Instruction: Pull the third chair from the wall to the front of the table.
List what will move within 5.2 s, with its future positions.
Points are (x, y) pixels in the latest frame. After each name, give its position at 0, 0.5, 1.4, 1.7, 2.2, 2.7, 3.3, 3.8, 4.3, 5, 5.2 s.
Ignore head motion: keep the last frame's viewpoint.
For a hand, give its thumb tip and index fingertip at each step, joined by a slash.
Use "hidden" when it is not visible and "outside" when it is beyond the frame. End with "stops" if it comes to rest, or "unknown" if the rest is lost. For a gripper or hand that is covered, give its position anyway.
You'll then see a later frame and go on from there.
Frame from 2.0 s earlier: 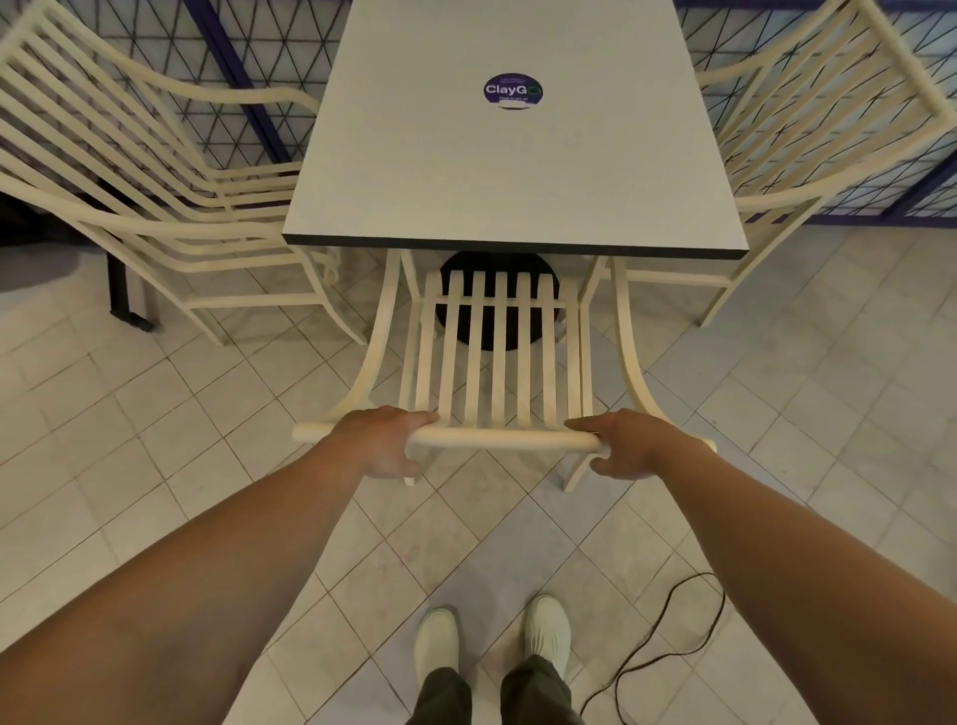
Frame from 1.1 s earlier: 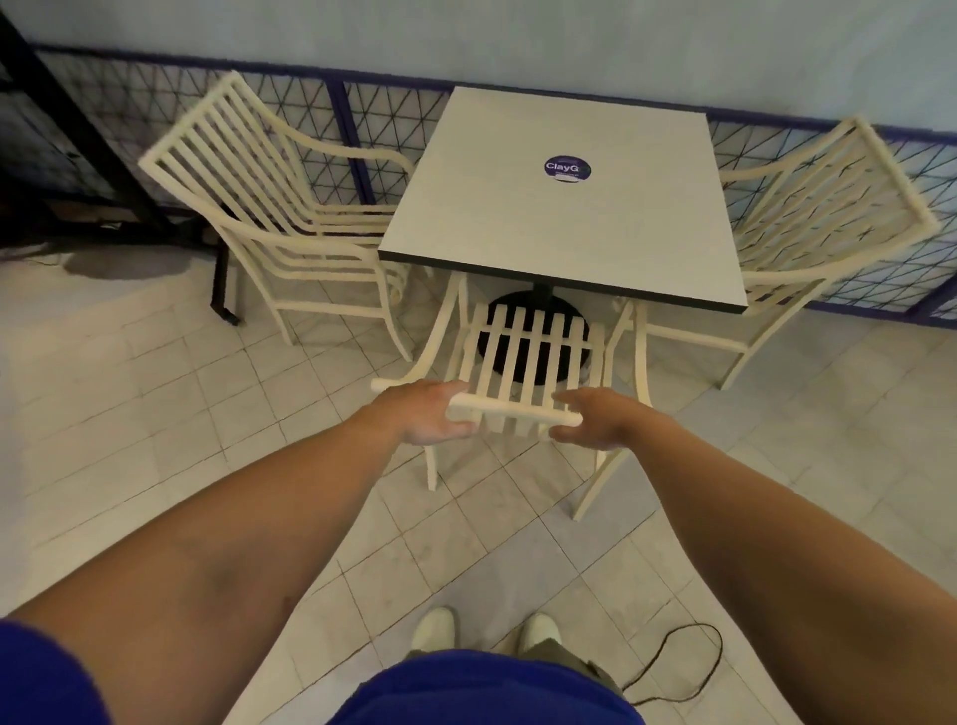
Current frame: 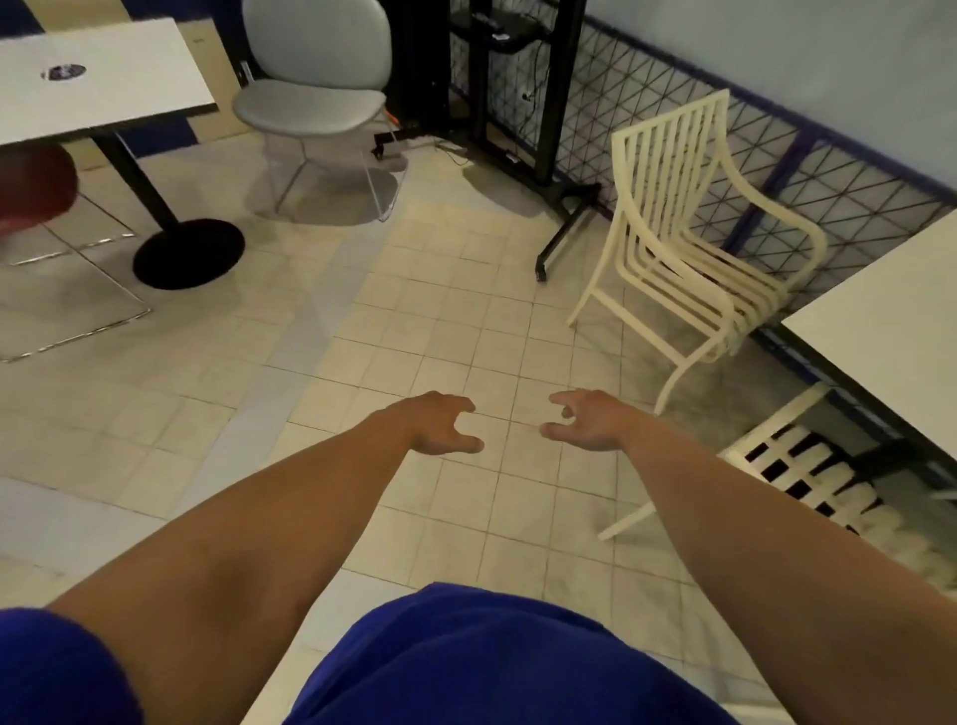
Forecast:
left hand: (482, 444)/(471, 404) (454, 331)/(450, 310) (533, 136)/(540, 135) (560, 96)/(576, 97) (634, 87)/(653, 93) (675, 93)/(697, 116) (689, 103)/(687, 135) (697, 110)/(690, 137) (733, 119)/(724, 144) (749, 127)/(746, 151) (752, 123)/(748, 146)
right hand: (537, 428)/(551, 396) (493, 327)/(510, 314) (560, 154)/(580, 161) (581, 115)/(605, 127) (637, 101)/(656, 121) (664, 110)/(677, 136) (650, 125)/(681, 135) (658, 126)/(690, 134) (694, 138)/(723, 144) (713, 142)/(740, 156) (713, 139)/(740, 156)

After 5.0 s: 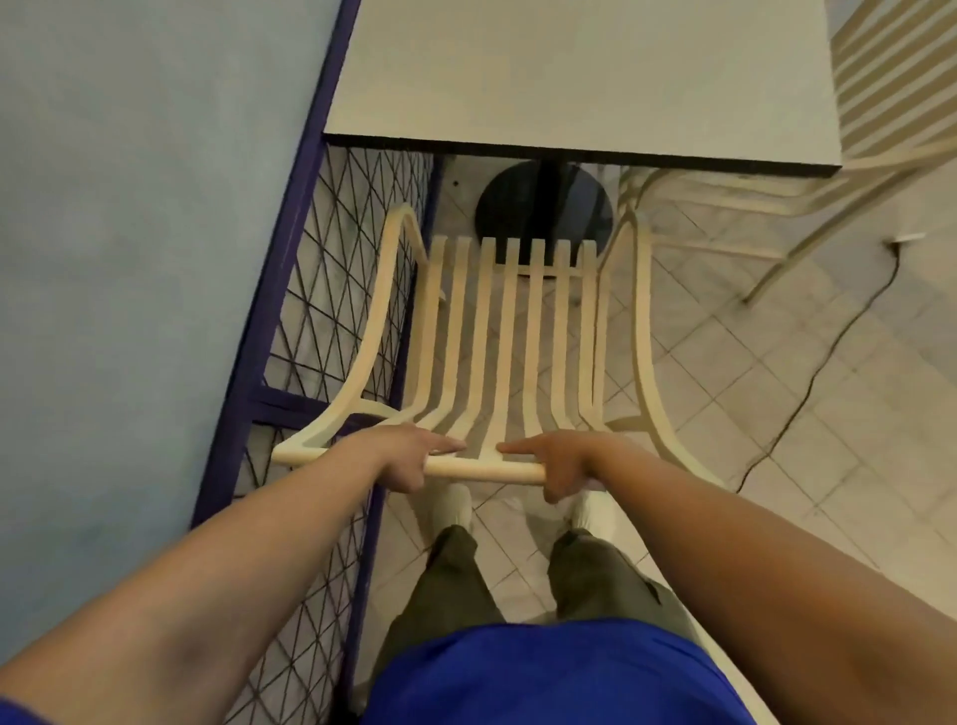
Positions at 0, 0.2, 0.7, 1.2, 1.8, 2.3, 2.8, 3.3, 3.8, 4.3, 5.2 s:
left hand: (414, 488)/(473, 445) (402, 490)/(474, 446) (409, 483)/(477, 449) (386, 419)/(458, 397) (364, 408)/(431, 378) (360, 395)/(436, 367) (364, 388)/(433, 361) (359, 385)/(432, 362) (356, 376)/(431, 352) (429, 375)/(439, 335) (568, 305)/(526, 301)
right hand: (551, 499)/(499, 443) (544, 505)/(502, 442) (577, 494)/(515, 444) (552, 430)/(492, 392) (555, 426)/(504, 381) (560, 409)/(504, 369) (541, 406)/(498, 366) (544, 406)/(494, 370) (543, 396)/(492, 362) (501, 394)/(503, 345) (609, 248)/(585, 233)

